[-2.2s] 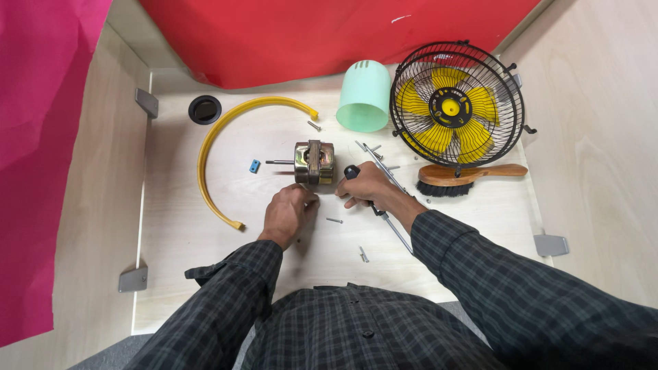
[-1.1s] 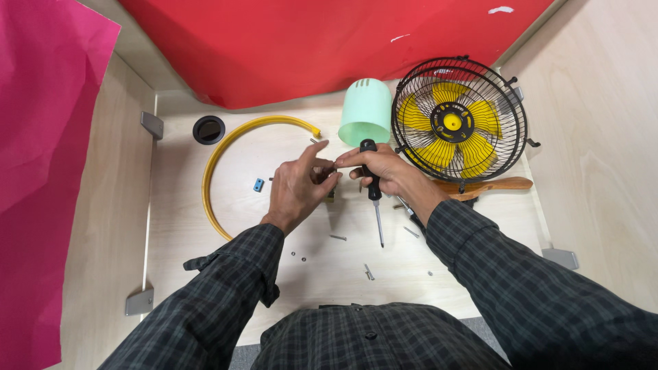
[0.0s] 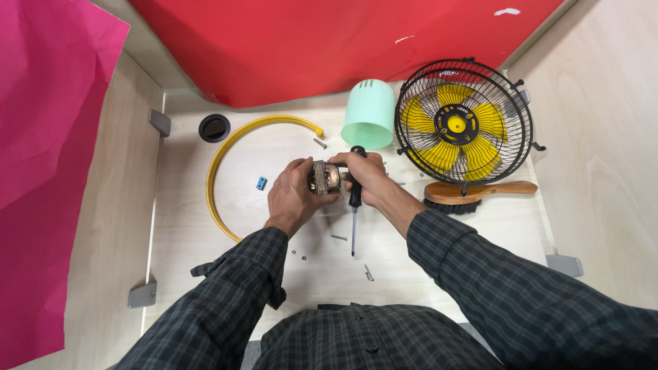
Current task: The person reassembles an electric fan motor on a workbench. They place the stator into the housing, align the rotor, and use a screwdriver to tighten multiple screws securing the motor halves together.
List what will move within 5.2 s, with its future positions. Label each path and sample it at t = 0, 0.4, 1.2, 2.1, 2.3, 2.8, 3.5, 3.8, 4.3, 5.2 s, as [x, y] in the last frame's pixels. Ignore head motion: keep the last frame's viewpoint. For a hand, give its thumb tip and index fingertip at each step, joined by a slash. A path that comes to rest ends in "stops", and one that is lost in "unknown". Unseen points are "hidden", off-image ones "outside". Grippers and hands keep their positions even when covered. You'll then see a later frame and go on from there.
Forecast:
black-handled screwdriver: [355, 203] [355, 202] [364, 197] [363, 196] [362, 198] [360, 200] [360, 196] [361, 194] [372, 198] [357, 201]
long silver screw: [339, 237] [339, 237] [339, 237] [339, 237] [339, 237] [339, 237] [339, 237] [340, 235] [370, 248] [371, 247]
right hand: [332, 158]/[340, 163] [335, 156]/[341, 161] [334, 155]/[347, 164] [332, 156]/[341, 159] [333, 158]/[339, 159] [332, 159]/[342, 160] [332, 157]/[341, 157] [352, 151]/[352, 153] [353, 152]/[353, 156] [332, 150]/[336, 149]

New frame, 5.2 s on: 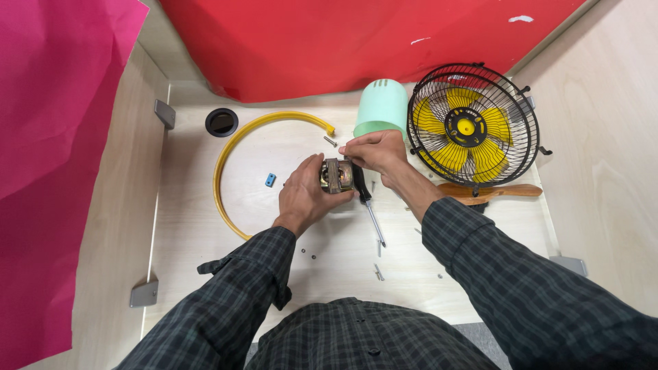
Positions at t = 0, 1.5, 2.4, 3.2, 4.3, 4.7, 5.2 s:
left hand: [354, 198]/[321, 152] [352, 192]/[324, 169] stops

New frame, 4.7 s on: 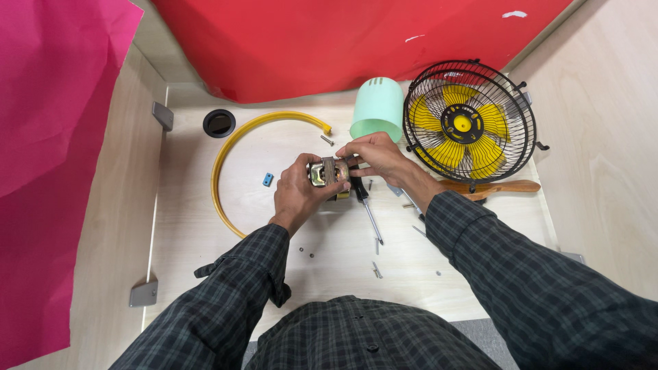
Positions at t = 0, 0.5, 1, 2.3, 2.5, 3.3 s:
right hand: [344, 152]/[339, 155] [342, 156]/[339, 157] [343, 153]/[341, 155] [345, 148]/[346, 142] [344, 154]/[344, 150] [345, 150]/[345, 153]

